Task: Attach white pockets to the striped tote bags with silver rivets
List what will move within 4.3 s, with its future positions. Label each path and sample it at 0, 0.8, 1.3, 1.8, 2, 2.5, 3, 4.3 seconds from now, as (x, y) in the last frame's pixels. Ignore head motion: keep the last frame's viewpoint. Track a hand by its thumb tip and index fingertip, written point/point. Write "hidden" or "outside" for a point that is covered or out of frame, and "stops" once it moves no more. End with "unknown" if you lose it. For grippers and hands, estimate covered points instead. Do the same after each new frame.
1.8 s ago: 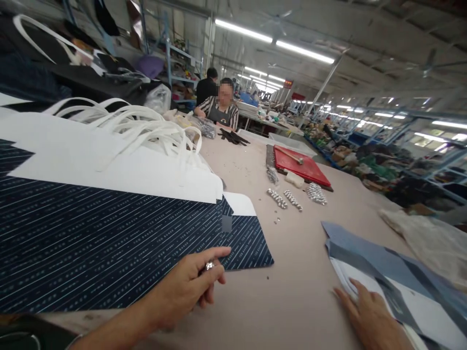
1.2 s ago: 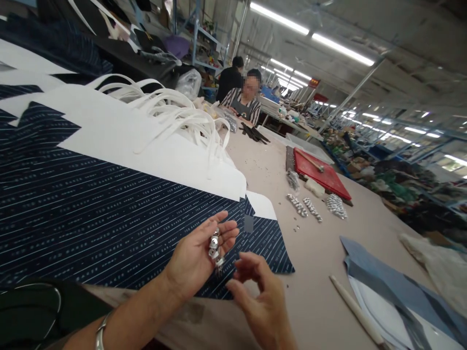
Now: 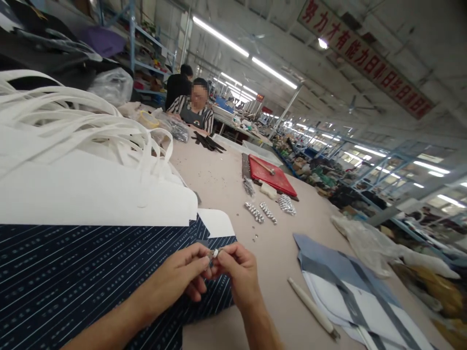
stack of silver snap rivets: (214, 257) (202, 269) (201, 256) (202, 248) (199, 249) (203, 251) (201, 249) (200, 248)
left hand: (214, 257)/(213, 262) (213, 250)/(221, 258) (202, 241)/(213, 239) (206, 254)/(202, 233) (205, 251)/(198, 232) (204, 252)/(202, 233) (208, 251)/(199, 233) (208, 250)/(197, 235)
right hand: (219, 252)/(219, 259) (244, 237)/(242, 238) (202, 276)/(202, 263) (205, 267)/(202, 264) (213, 260)/(212, 262) (233, 245)/(233, 239) (207, 263)/(204, 263) (210, 259)/(206, 266)

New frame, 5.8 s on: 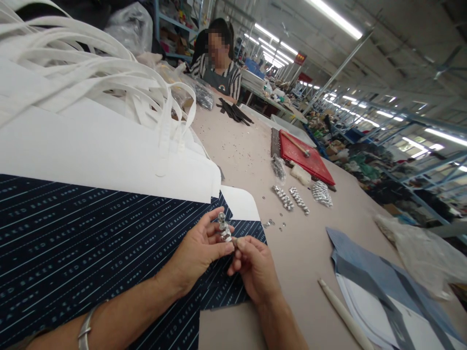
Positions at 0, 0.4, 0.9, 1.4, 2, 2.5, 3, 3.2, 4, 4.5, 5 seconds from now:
stack of silver snap rivets: (225, 230) (228, 240) (230, 239) (231, 243) (232, 252) (230, 246) (229, 247) (231, 255) (233, 244) (231, 255) (235, 249)
left hand: (237, 244)/(223, 211) (239, 249)/(227, 219) (238, 245)/(235, 228) (237, 249)/(236, 232) (235, 248)/(241, 237) (236, 241)/(239, 235) (238, 243)/(239, 238) (238, 249)/(243, 242) (240, 250)/(239, 246) (239, 244)/(243, 241) (241, 250)/(242, 248)
right hand: (239, 240)/(239, 252) (275, 226)/(271, 227) (248, 241)/(247, 233) (237, 243)/(233, 248) (277, 230)/(273, 223) (233, 259)/(232, 248) (242, 246)/(238, 247) (269, 232)/(264, 230) (239, 250)/(237, 252) (273, 231)/(270, 229) (249, 255)/(240, 244)

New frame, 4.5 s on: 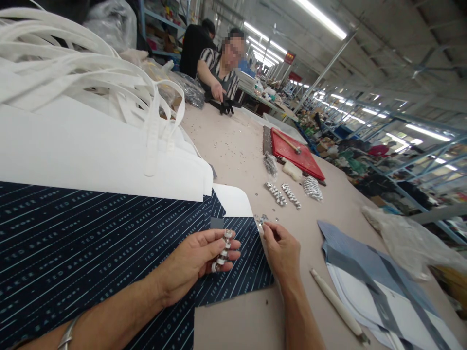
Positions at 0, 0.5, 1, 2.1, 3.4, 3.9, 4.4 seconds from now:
stack of silver snap rivets: (223, 251) (227, 245) (221, 248) (217, 257) hidden outside hidden
navy striped tote panel with white top and strap: (90, 207) (90, 207) (90, 207) hidden outside (2, 248) (127, 315)
single silver snap rivet: hidden hidden hidden (244, 242) hidden hidden (217, 271)
left hand: (231, 240)/(235, 237) (234, 245)/(235, 243) (222, 249)/(229, 250) (231, 243)/(235, 246) outside (23, 154)/(6, 156) (125, 237)/(139, 225)
right hand: (265, 226)/(262, 225) (241, 250)/(232, 240) (235, 254)/(225, 249) (243, 243)/(242, 241) unknown

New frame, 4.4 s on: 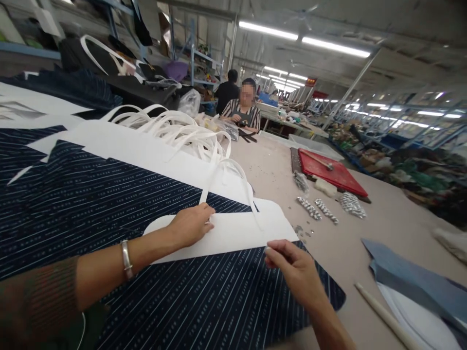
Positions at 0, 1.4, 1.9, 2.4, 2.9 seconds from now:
navy striped tote panel with white top and strap: (215, 267) (225, 306) (223, 308) (223, 305) (222, 304)
single silver snap rivet: (266, 249) (247, 283) stops
left hand: (210, 224)/(213, 219) (228, 249)/(220, 243) (238, 265)/(241, 267) (236, 265)/(240, 266) (237, 263)/(238, 264)
right hand: (268, 249)/(266, 249) (252, 283)/(246, 283) (251, 282)/(247, 284) (252, 281)/(253, 287) (250, 279)/(258, 285)

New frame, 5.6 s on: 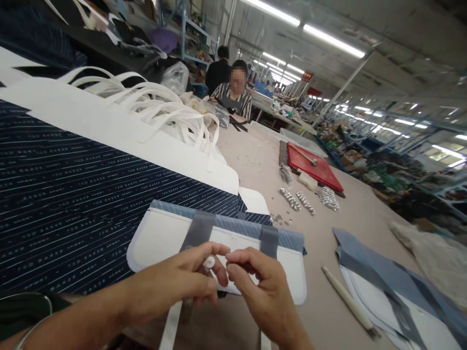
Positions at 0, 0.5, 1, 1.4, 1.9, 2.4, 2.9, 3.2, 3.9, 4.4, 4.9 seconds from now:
stack of silver snap rivets: (209, 263) (208, 255) (216, 249) (219, 247) hidden hidden hidden hidden hidden hidden hidden
navy striped tote panel with white top and strap: (223, 248) (223, 248) (223, 248) (223, 248) (213, 247) (209, 249) (209, 250) (210, 250) (212, 248) (212, 247) (194, 241)
cream-wrapped hand tool: (350, 300) (350, 300) (350, 300) (350, 300) (350, 300) (350, 300) (350, 300) (350, 300) hidden hidden (272, 241)
left hand: (218, 284)/(231, 253) (204, 219)/(227, 228) (209, 221)/(229, 223) (217, 225)/(233, 226) (221, 254)/(231, 247) (223, 255)/(232, 242) (225, 253)/(233, 241) (225, 254)/(232, 242) (225, 253)/(233, 238) (224, 253)/(233, 240) (223, 247)/(233, 242)
right hand: (229, 266)/(222, 267) (220, 274)/(214, 271) (223, 260)/(222, 256) (230, 251)/(225, 258) (240, 234)/(238, 242) (236, 233)/(236, 239) (236, 232)/(231, 238) (238, 233)/(232, 239) (299, 243)/(300, 239) (321, 260)/(324, 265) (307, 218)/(296, 228)

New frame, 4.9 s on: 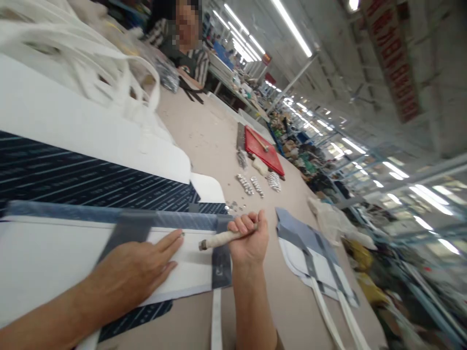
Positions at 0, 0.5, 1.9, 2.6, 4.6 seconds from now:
navy striped tote panel with white top and strap: (117, 258) (138, 260) (139, 262) (138, 260) (149, 259)
cream-wrapped hand tool: (228, 236) (208, 230) (208, 231) (192, 227) hidden
left hand: (167, 255)/(181, 243) (170, 263)/(181, 242) (170, 262)/(181, 242) (168, 263)/(178, 247) (172, 264)/(177, 253)
right hand: (262, 210)/(252, 220) (238, 206)/(233, 217) (233, 208)/(232, 218) (231, 201)/(219, 213) unknown

